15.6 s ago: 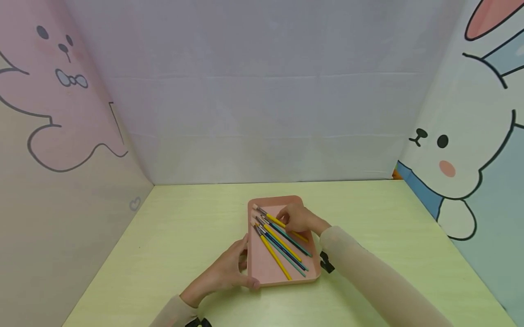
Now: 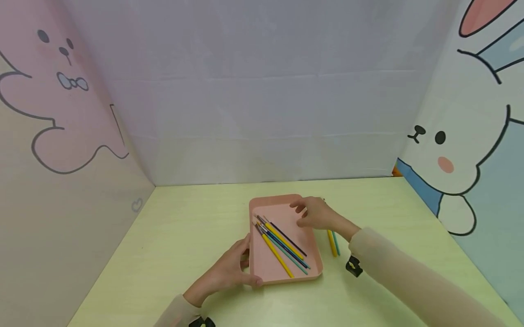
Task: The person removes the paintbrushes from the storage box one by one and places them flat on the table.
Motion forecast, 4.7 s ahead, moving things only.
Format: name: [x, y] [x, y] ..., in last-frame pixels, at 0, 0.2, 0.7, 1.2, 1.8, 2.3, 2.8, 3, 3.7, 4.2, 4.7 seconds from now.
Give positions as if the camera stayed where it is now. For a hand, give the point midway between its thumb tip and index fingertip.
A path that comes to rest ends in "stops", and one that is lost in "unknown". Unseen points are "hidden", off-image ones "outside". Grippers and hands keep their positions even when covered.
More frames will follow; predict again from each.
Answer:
thin dark paintbrush: [286, 236] [286, 236] [286, 236] [286, 236] [286, 235] [287, 232] [287, 231] [286, 229] [296, 212] [315, 205] [335, 210]
right hand: [292, 216] [288, 220] [283, 227] [282, 231] [281, 232] [282, 230] [281, 230] [280, 227] [291, 205] [312, 197] [332, 203]

